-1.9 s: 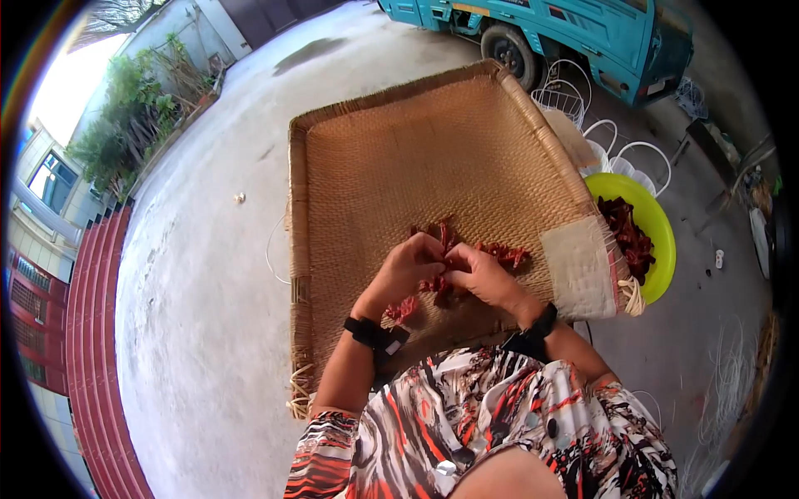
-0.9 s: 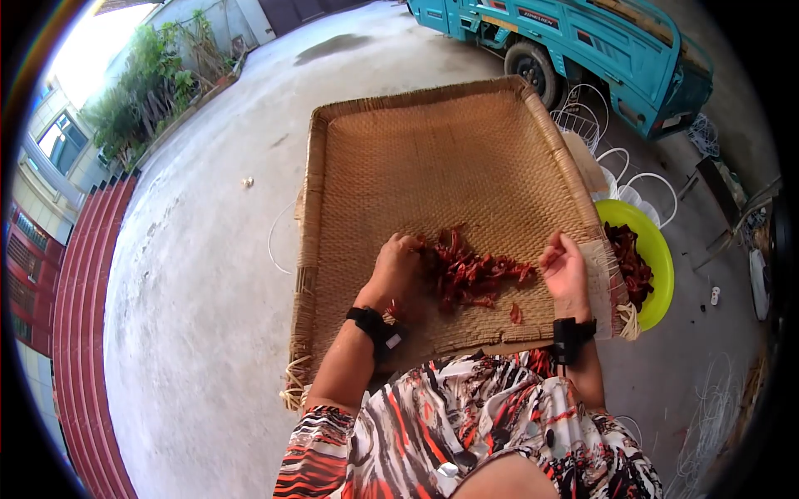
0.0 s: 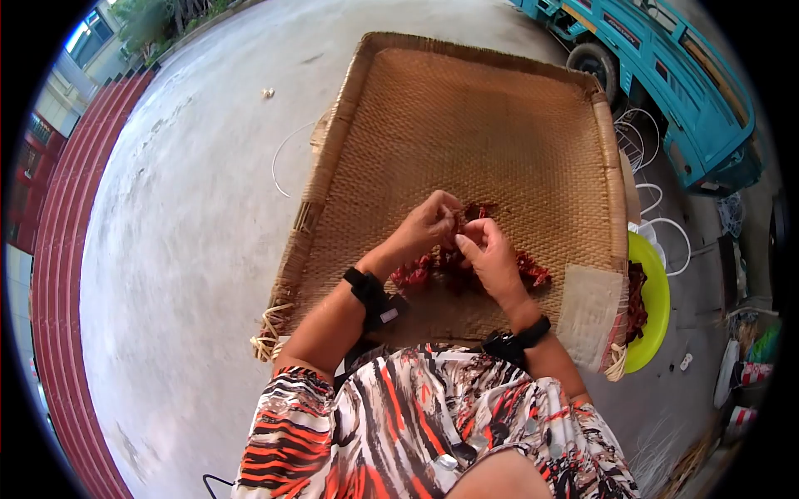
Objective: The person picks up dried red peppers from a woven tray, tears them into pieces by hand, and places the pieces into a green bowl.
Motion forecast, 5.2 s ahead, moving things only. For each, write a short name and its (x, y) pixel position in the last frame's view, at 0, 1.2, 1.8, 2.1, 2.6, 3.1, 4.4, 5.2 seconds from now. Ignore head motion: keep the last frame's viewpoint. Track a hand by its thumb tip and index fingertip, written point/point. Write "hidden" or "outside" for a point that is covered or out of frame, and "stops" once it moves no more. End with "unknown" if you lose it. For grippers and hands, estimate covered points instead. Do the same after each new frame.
pile of dried red peppers: (459, 264) (480, 258) (471, 262) (471, 262) (462, 274) (462, 274) (485, 258) (482, 261)
left hand: (455, 219)/(459, 216) (454, 225)/(456, 207) (454, 232)/(456, 225) (449, 233)/(450, 226) (449, 219)/(449, 216) (467, 235)/(469, 231) (472, 237)/(475, 221) (460, 234)/(458, 228)
right hand: (458, 237)/(462, 232) (636, 242)/(644, 236) (489, 241)/(488, 231) (497, 239)/(499, 234) (648, 247)/(654, 243) (475, 237)/(478, 225) (511, 237)/(514, 225) (501, 226)/(507, 218)

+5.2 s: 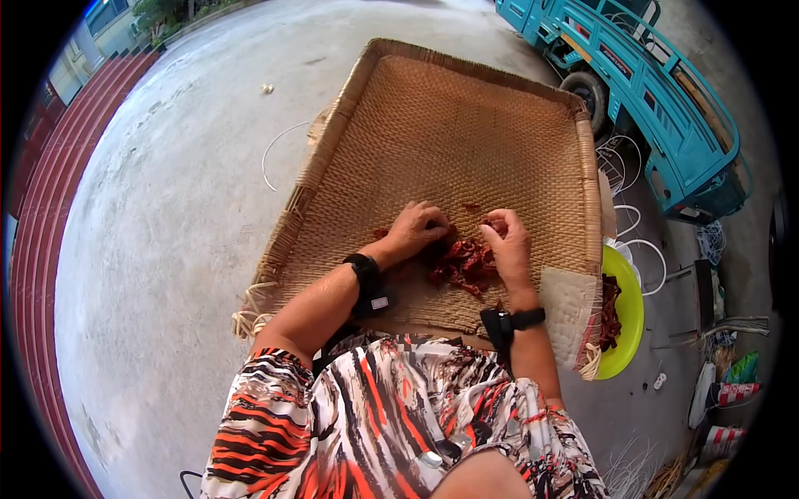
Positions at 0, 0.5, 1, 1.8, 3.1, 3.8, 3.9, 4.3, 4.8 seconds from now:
pile of dried red peppers: (464, 259) (469, 260) (458, 259) (469, 260) (469, 260) (469, 260) (469, 260) (481, 257) (480, 260)
left hand: (445, 233)/(443, 227) (439, 223)/(443, 213) (449, 236)/(449, 223) (441, 248)/(445, 239) (439, 229)/(453, 222) (450, 250)/(446, 242) (455, 245)/(452, 239) (460, 234)/(459, 231) (435, 245)/(442, 232)
right hand: (484, 227)/(491, 220) (620, 261)/(632, 259) (472, 232)/(476, 220) (611, 258)/(617, 253) (530, 228)/(528, 223) (541, 234)/(537, 229) (501, 231)/(499, 224) (520, 238)/(516, 239) (616, 270)/(618, 266)

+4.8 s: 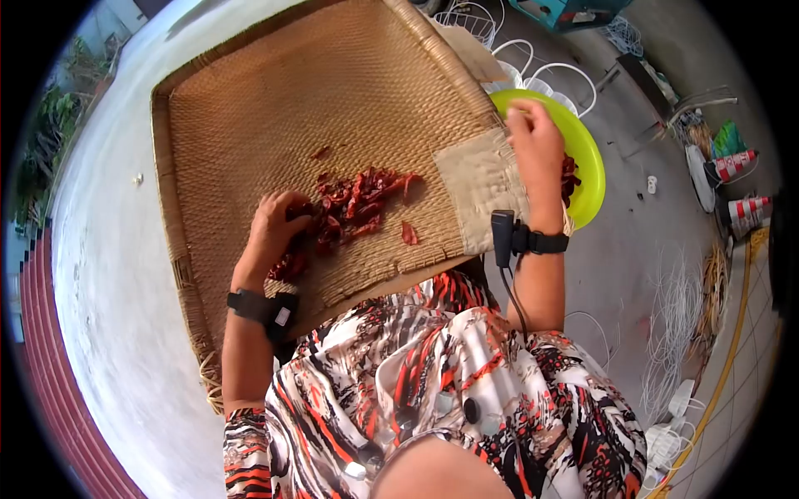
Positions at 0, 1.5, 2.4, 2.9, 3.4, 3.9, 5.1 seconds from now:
pile of dried red peppers: (350, 205) (350, 205) (350, 205) (350, 205) (350, 205) (350, 205) (324, 209)
dried red pepper: hidden (403, 187) (397, 183) (498, 107) hidden hidden hidden
dried red pepper: hidden hidden hidden (385, 189) (390, 188) (491, 110) hidden
left hand: (305, 219)/(302, 202) (329, 221)/(325, 210) (301, 188)/(308, 191) (303, 189)/(310, 194) (312, 192)/(313, 202) (310, 192)/(315, 202) (339, 232)/(336, 216)
right hand: (510, 112)/(514, 106) (526, 99)/(512, 97) (418, 186)/(409, 174) (507, 110)/(510, 99) (402, 193)/(398, 178) (496, 115)/(504, 103) (489, 115)/(496, 108)

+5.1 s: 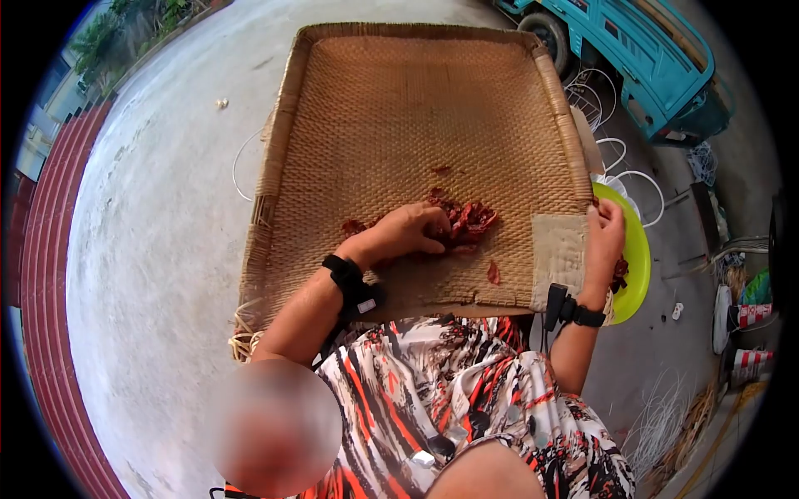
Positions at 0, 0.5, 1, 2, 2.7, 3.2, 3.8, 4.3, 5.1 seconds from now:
dark red pepper piece: hidden hidden hidden (447, 214) (610, 212) hidden hidden hidden hidden
left hand: (442, 247)/(444, 232) (441, 243)/(440, 230) (441, 236)/(439, 230) (430, 222)/(435, 212) (401, 215)/(401, 196) (359, 224)/(354, 212) (401, 212)/(397, 206) (400, 215)/(397, 205) (368, 240)/(364, 229)
right hand: (592, 205)/(597, 201) (480, 244)/(481, 232) (470, 243)/(470, 234) (455, 224)/(455, 212) (618, 214)/(623, 211) (538, 247)/(540, 234) (516, 212)/(516, 198) (488, 206)/(485, 197) (516, 214)/(514, 205)

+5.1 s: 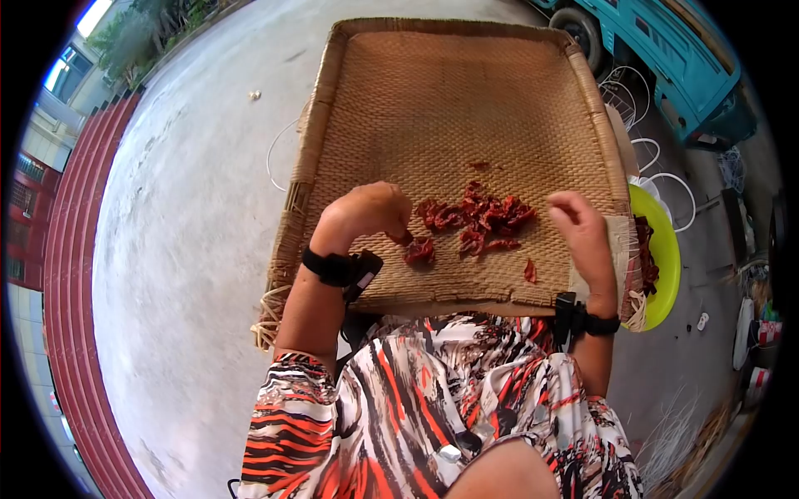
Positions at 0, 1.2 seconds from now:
left hand: (402, 232)/(399, 221) (446, 233)/(434, 224)

